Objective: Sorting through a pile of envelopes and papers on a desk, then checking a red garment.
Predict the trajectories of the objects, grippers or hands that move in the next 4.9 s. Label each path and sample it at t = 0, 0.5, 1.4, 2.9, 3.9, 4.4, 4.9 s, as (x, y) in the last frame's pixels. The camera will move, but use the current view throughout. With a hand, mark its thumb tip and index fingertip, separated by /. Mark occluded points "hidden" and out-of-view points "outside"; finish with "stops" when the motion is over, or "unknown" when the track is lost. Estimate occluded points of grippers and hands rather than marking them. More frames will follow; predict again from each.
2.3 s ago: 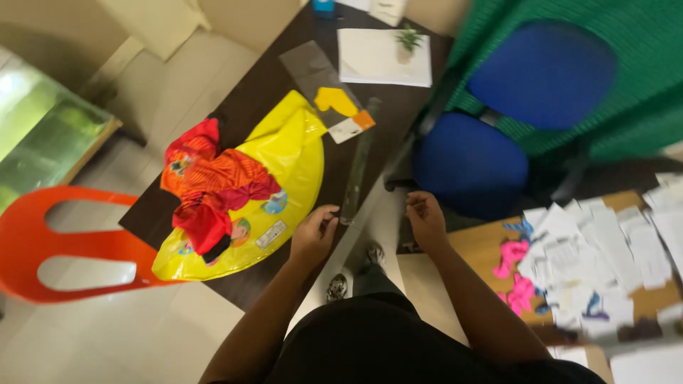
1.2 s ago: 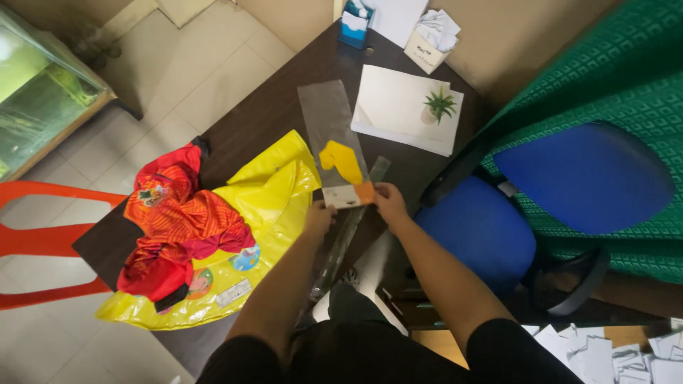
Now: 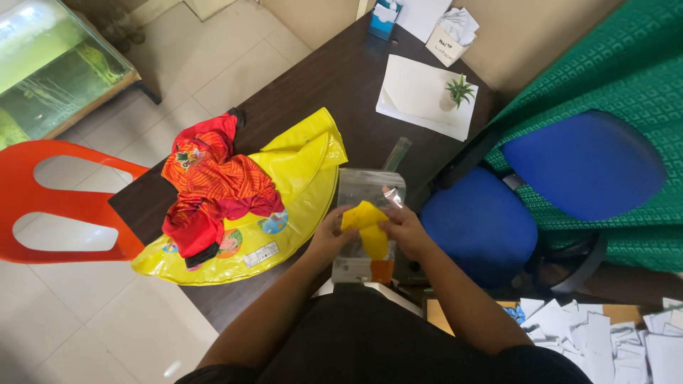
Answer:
clear plastic packet with yellow item: (367, 224) (340, 251) (311, 264) outside outside outside outside
red and orange patterned garment: (213, 186) (213, 186) (202, 176) outside outside outside outside
left hand: (354, 230)/(351, 206) (337, 244)/(339, 223) (198, 194)/(194, 186) outside outside outside outside
right hand: (380, 227)/(377, 201) (363, 238)/(371, 200) (353, 242)/(358, 210) outside outside outside outside

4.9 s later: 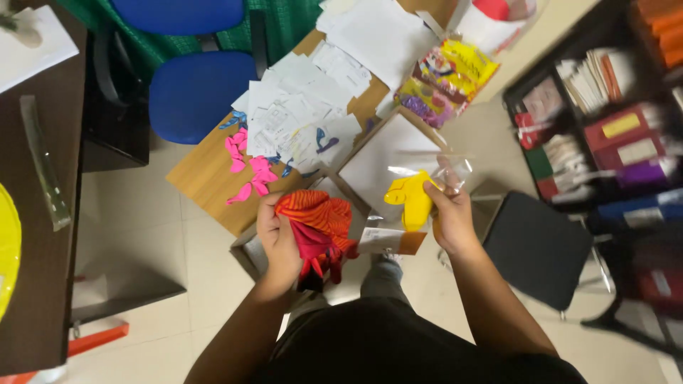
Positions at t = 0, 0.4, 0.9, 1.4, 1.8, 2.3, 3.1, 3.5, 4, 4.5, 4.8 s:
clear plastic packet with yellow item: (412, 201) (468, 144) (477, 122) (450, 120) (454, 99) (462, 96) (458, 72) (462, 85) (465, 68) (450, 87) (448, 88)
red and orange patterned garment: (318, 233) (514, 151) (488, 103) (430, 112) (546, 36) stops
left hand: (286, 209)/(291, 202) (367, 169)/(367, 164) (359, 117)/(357, 110) (370, 124)/(359, 116) (435, 104)/(415, 82) (443, 95)/(428, 75) (432, 76)/(430, 63) (428, 74)/(433, 65) (436, 76)/(415, 60) (430, 84)/(426, 73) (440, 89)/(435, 78)
right hand: (426, 185)/(436, 157) (481, 131)/(478, 114) (488, 102)/(482, 77) (457, 106)/(448, 77) (468, 79)/(455, 38) (472, 62)/(445, 41) (474, 49)/(454, 41) (475, 51)/(473, 50) (500, 7)/outside (471, 57)/(460, 40) (458, 65)/(453, 60)

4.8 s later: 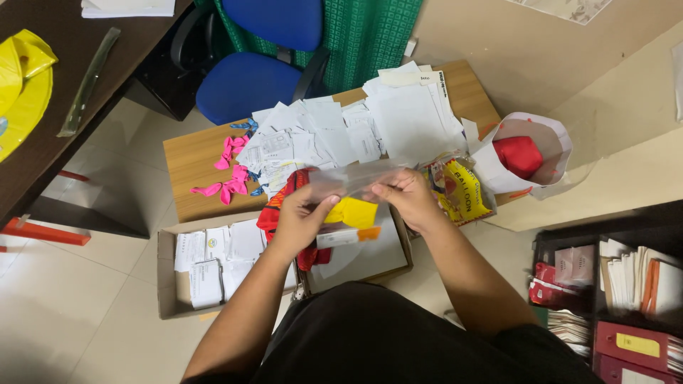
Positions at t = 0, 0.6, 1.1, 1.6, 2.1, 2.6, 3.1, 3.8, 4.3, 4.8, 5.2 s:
clear plastic packet with yellow item: (350, 203) (351, 201) (349, 210) (352, 210) (355, 211) (348, 197) (346, 192) (339, 197) (344, 203) (410, 237) (528, 273)
left hand: (335, 200)/(336, 188) (297, 187)/(324, 180) (334, 199)/(334, 183) (331, 196)/(331, 176) (317, 190)/(336, 181) (325, 192)/(322, 171) (305, 185)/(326, 177) (318, 188)/(322, 183) (308, 174)/(322, 182) (391, 205)/(394, 200) (517, 254)/(512, 259)
right hand: (376, 188)/(373, 180) (385, 180)/(387, 189) (384, 182)/(384, 190) (371, 186)/(367, 171) (368, 204)/(373, 199) (371, 193)/(367, 171) (373, 195)/(369, 192) (362, 192)/(363, 180) (377, 189)/(371, 189) (455, 237)/(443, 236) (590, 289)/(568, 284)

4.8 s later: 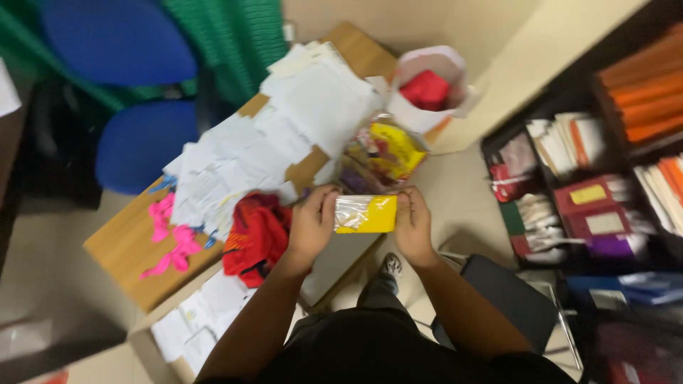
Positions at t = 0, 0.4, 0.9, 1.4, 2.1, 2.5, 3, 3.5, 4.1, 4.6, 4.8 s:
clear plastic packet with yellow item: (365, 213) (464, 195) (492, 152) (435, 89) (411, 112) (416, 123) (415, 124) (422, 105) stops
left hand: (332, 193)/(333, 187) (462, 182)/(462, 188) (502, 130)/(509, 138) (442, 64)/(446, 75) (433, 85)/(429, 75) (437, 85)/(434, 74) (439, 86)/(436, 76) (476, 58)/(472, 52) (456, 118)/(452, 114) (313, 259)/(307, 257) (280, 293)/(268, 290)
right hand: (402, 195)/(393, 198) (534, 183)/(516, 187) (567, 122)/(546, 131) (494, 52)/(485, 51) (428, 92)/(425, 82) (437, 100)/(433, 103) (441, 103)/(428, 98) (486, 47)/(481, 41) (466, 81)/(463, 77) (344, 209)/(333, 205) (298, 250)/(286, 244)

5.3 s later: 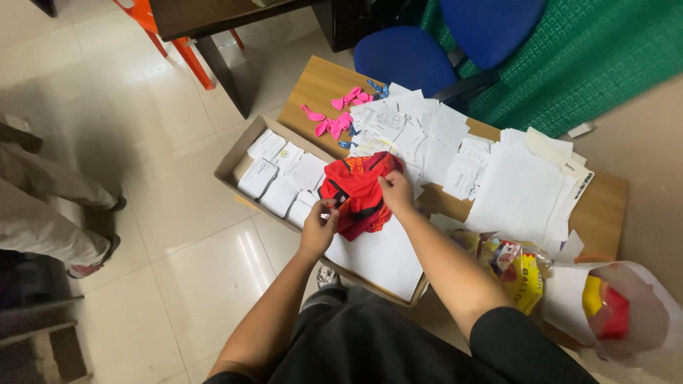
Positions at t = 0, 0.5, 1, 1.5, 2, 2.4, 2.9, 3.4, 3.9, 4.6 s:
red and orange patterned garment: (359, 193) (367, 187) (458, 230) (424, 220) (420, 249) (424, 253) (427, 236) (422, 227) (419, 224) (415, 238)
left hand: (337, 211)/(334, 202) (346, 194)/(318, 171) (353, 152)/(356, 158) (456, 181)/(450, 195) (467, 236)/(480, 240) (426, 245)/(428, 230) (407, 196)/(408, 189) (379, 169)/(391, 168) (415, 152)/(420, 170) (447, 229)/(459, 223)
right hand: (378, 178)/(386, 182) (415, 160)/(411, 164) (665, 286)/(636, 253) (433, 227)/(482, 187) (453, 249)/(452, 232) (471, 279)/(498, 268) (502, 235)/(517, 248) (534, 247)/(532, 238) (496, 219)/(495, 216) (452, 240)/(472, 196)

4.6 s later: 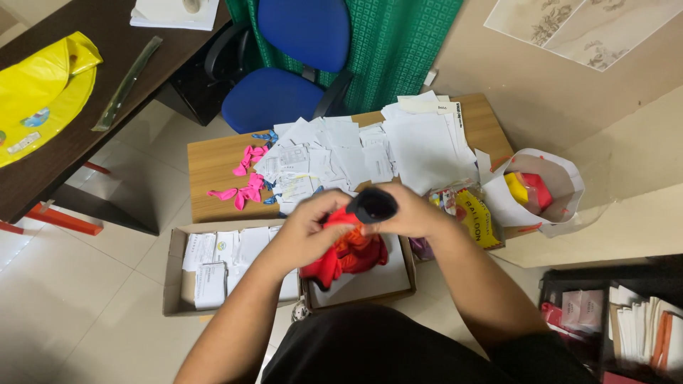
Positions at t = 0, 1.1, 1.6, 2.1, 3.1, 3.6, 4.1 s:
red and orange patterned garment: (348, 243) (349, 231) (363, 219) (370, 208) (370, 206) (348, 216) (341, 218)
left hand: (350, 229)/(355, 219) (329, 176)/(335, 181) (320, 209)/(339, 199) (341, 225)/(341, 213) (331, 201)/(345, 199) (297, 180)/(324, 186) (292, 172)/(321, 182)
right hand: (362, 233)/(354, 189) (417, 240)/(358, 182) (409, 199)/(366, 182) (418, 180)/(378, 166) (425, 181)/(384, 168) (382, 193)/(372, 173) (356, 229)/(351, 177)

